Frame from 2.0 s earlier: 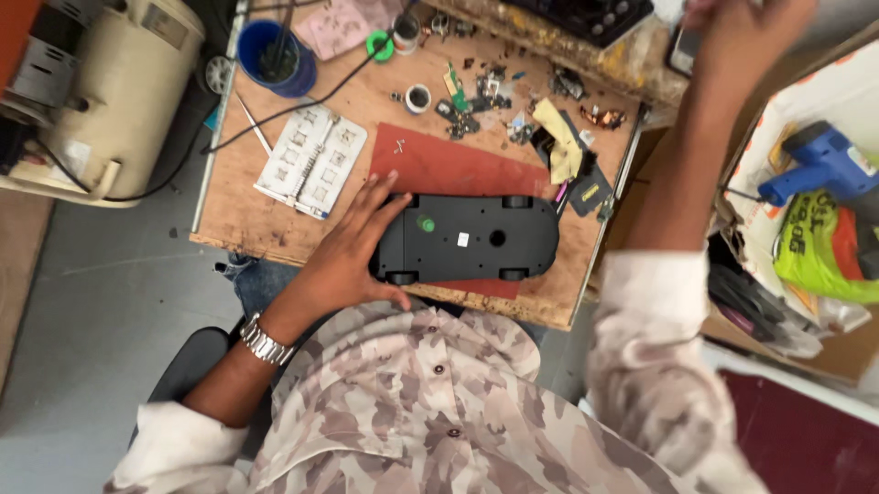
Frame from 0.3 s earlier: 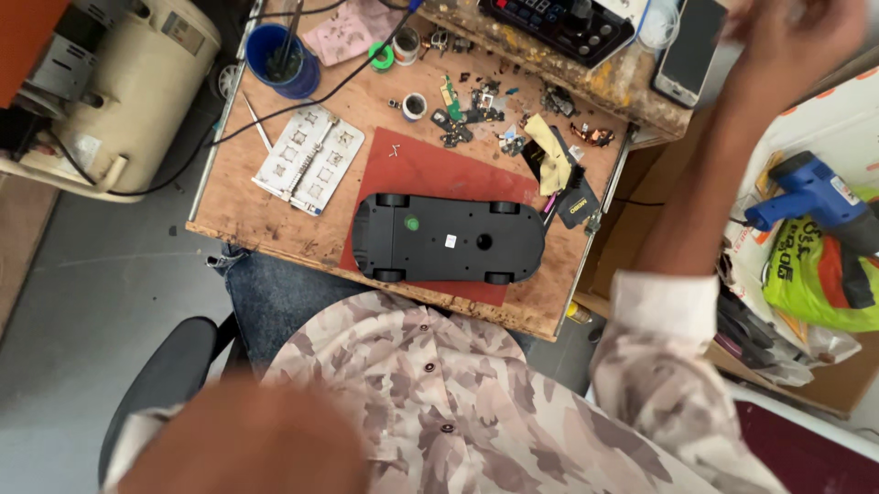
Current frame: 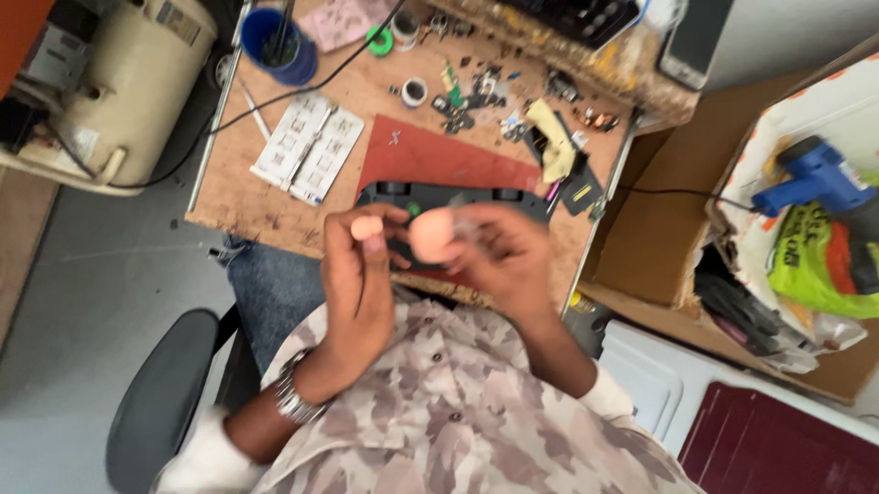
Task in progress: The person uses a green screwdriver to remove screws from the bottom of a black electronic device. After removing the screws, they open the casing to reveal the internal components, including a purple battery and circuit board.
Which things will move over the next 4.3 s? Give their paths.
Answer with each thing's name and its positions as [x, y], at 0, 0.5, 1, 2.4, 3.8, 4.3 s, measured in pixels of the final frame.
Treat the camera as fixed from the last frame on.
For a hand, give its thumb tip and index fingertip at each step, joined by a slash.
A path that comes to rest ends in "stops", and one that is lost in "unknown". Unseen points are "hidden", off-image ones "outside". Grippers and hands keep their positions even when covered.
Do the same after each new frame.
peach earbud case with clear lid: [439, 235] [376, 273] [340, 275] [348, 232] [386, 239] [400, 244]
peach earbud: [367, 228] [318, 225] [379, 240] [379, 245] [389, 247] hidden
left hand: [377, 235]/[384, 226] [327, 229]/[341, 225] [360, 246]/[345, 232] [316, 225]/[324, 226] [361, 230]/[361, 222] [369, 224]/[370, 217]
right hand: [461, 239]/[466, 213] [409, 235]/[401, 224] [376, 247]/[376, 227] [380, 256]/[392, 238] [396, 260]/[407, 244] [436, 239]/[426, 218]

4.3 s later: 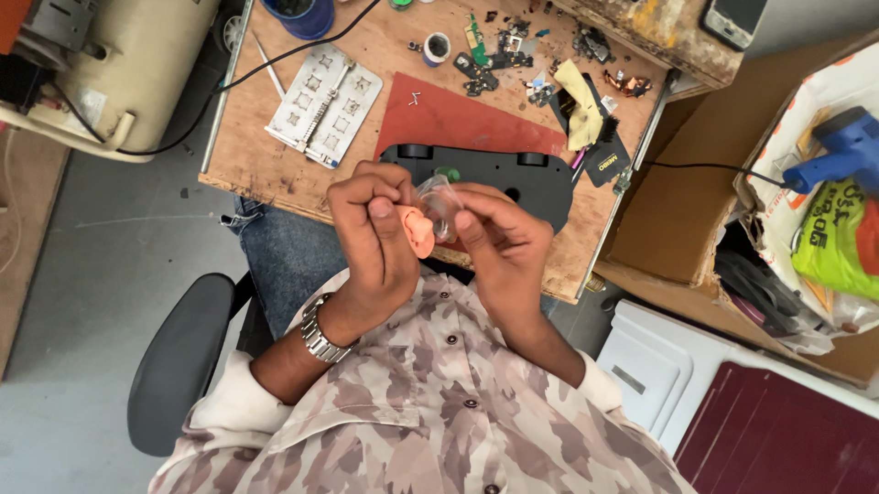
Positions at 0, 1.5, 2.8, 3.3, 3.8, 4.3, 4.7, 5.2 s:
green screwdriver: [449, 174] hidden [424, 138] [443, 145] [434, 153] [439, 161] [436, 140] [444, 145]
peach earbud case with clear lid: [427, 221] outside hidden hidden hidden hidden hidden hidden
left hand: [390, 198]/[391, 191] [431, 251]/[401, 141] [431, 237]/[405, 131] [433, 236]/[409, 132] [429, 233]/[394, 130] [433, 231]/[408, 150] [428, 235]/[406, 137] [424, 235]/[423, 159]
right hand: [459, 215]/[449, 192] [414, 213]/[440, 169] [434, 150]/[446, 143] [437, 155]/[449, 136] [430, 175]/[451, 161] [463, 185]/[463, 182] [451, 150]/[447, 139] [444, 172]/[449, 153]

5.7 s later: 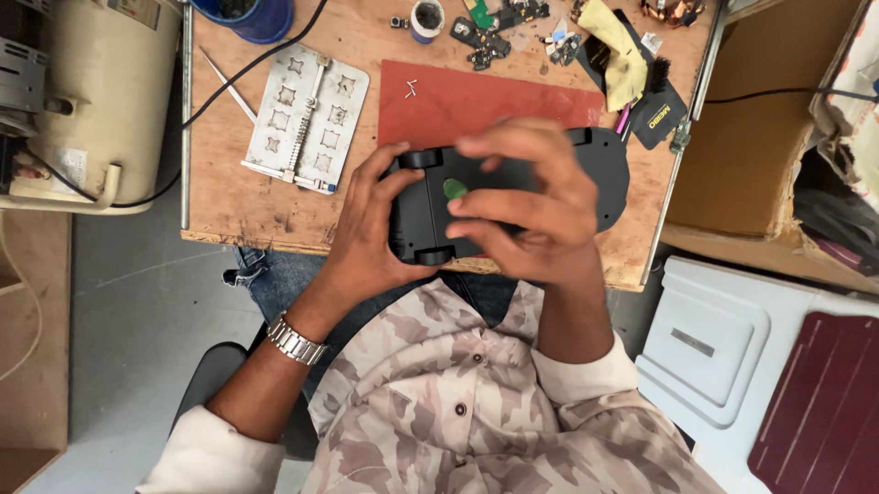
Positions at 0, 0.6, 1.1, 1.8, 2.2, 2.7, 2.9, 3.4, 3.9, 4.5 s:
green screwdriver: [455, 189] [457, 174] [461, 174] [459, 187] [513, 155] [475, 178] [455, 195] [476, 170] [444, 181] [490, 172]
left hand: [443, 256]/[416, 170] [444, 255]/[413, 163] [446, 257]/[418, 163] [447, 257]/[419, 162] [447, 255]/[420, 165] [446, 255]/[421, 168] [446, 254]/[420, 164] [443, 256]/[421, 168] [446, 258]/[422, 167] [451, 279]/[422, 163]
right hand: [453, 217]/[468, 198] [462, 172]/[456, 162] [461, 177]/[459, 162] [439, 188]/[445, 160] [492, 164]/[522, 108] [457, 178]/[457, 136] [457, 183]/[437, 154] [464, 171]/[470, 129] [441, 187]/[441, 182] [500, 172]/[514, 143]

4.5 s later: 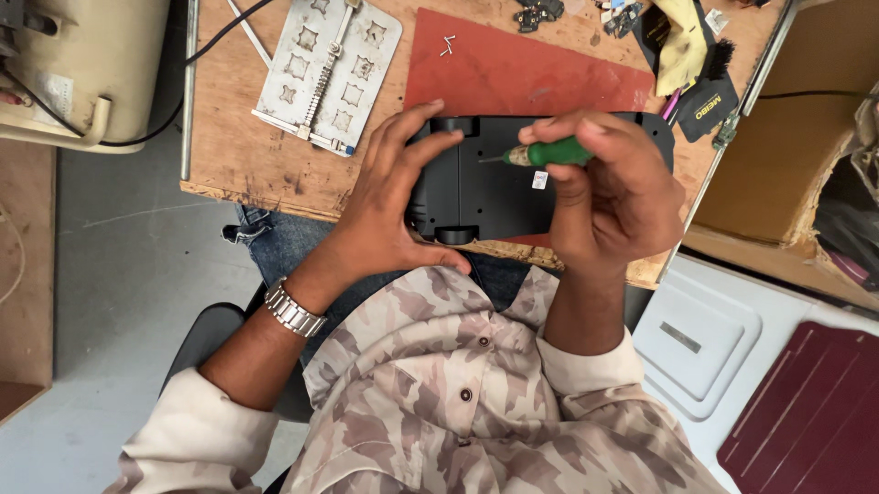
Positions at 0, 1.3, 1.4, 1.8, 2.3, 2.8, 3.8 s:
green screwdriver: [544, 154] [506, 157] [506, 156] [503, 153] [499, 153] [495, 153] [480, 222]
right hand: [554, 155]/[580, 123] [511, 150]/[516, 139] [493, 154]/[496, 150] [493, 150]/[514, 138] [480, 153]/[493, 146] [498, 151]/[496, 118] [461, 253]/[487, 227]

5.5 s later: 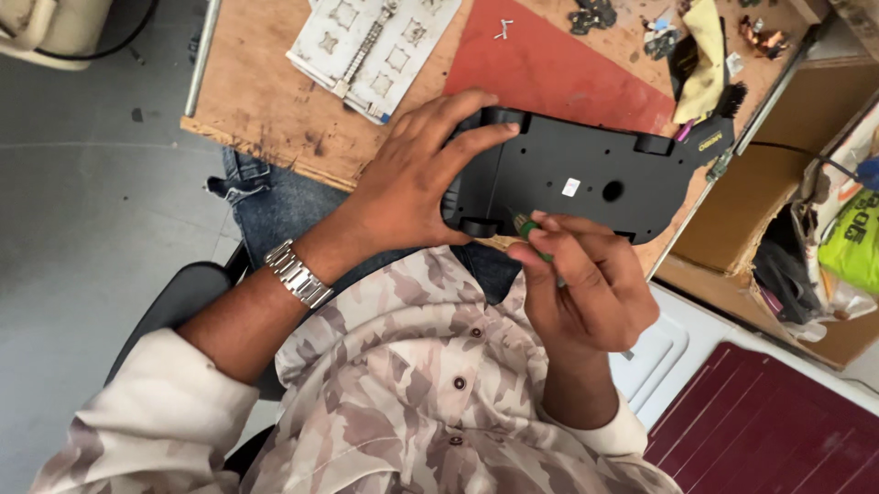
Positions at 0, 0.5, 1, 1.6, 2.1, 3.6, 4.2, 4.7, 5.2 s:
black toy car: [566, 180] [572, 178] [579, 179] stops
green screwdriver: [532, 233] [547, 223] [570, 232] [546, 217] [547, 231] [553, 223] [603, 234] [574, 240] [555, 235]
right hand: [505, 235]/[540, 225] [551, 235]/[558, 230] [566, 231]/[579, 211] [528, 229]/[549, 224] [529, 253]/[546, 248] [532, 252]/[556, 236] [601, 244]/[698, 226] [563, 237]/[594, 222] [554, 237]/[560, 230]

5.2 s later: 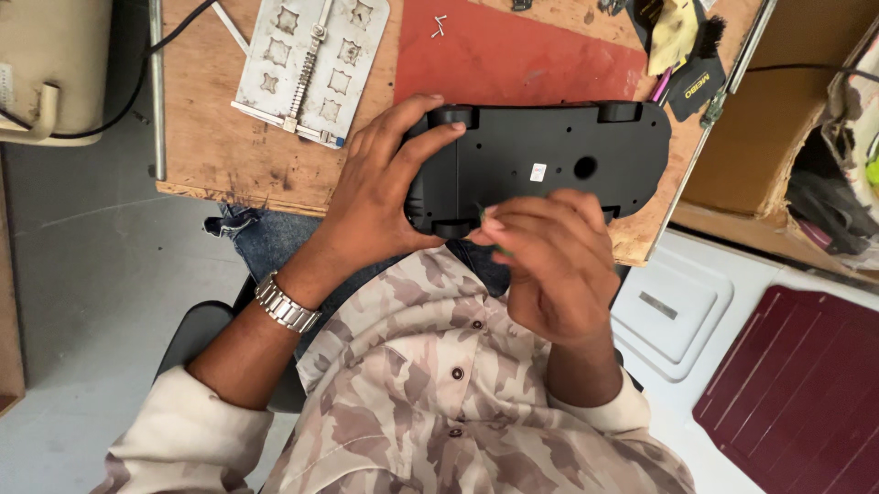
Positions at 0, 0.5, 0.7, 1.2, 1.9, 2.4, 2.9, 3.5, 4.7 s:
black toy car: [537, 167] [536, 167] [534, 167] [530, 167] [533, 157] [533, 86] [527, 190] [500, 240] [539, 113]
green screwdriver: [494, 233] [497, 243] [502, 246] [674, 256] [653, 206] [690, 105] [667, 231] [621, 285] [685, 155]
left hand: [461, 231]/[457, 128] [456, 232]/[456, 129] [456, 232]/[457, 128] [445, 235]/[457, 122] [437, 230]/[463, 138] [452, 54]/[426, 99] [439, 217]/[408, 145] [382, 255]/[410, 228] [481, 92]/[435, 73]
right hand: [497, 235]/[496, 229] [480, 246]/[495, 223] [504, 237]/[507, 217] [642, 250]/[629, 224] [600, 204]/[638, 143] [656, 83]/[669, 71] [646, 230]/[676, 171] [574, 283]/[625, 246] [656, 145]/[683, 123]

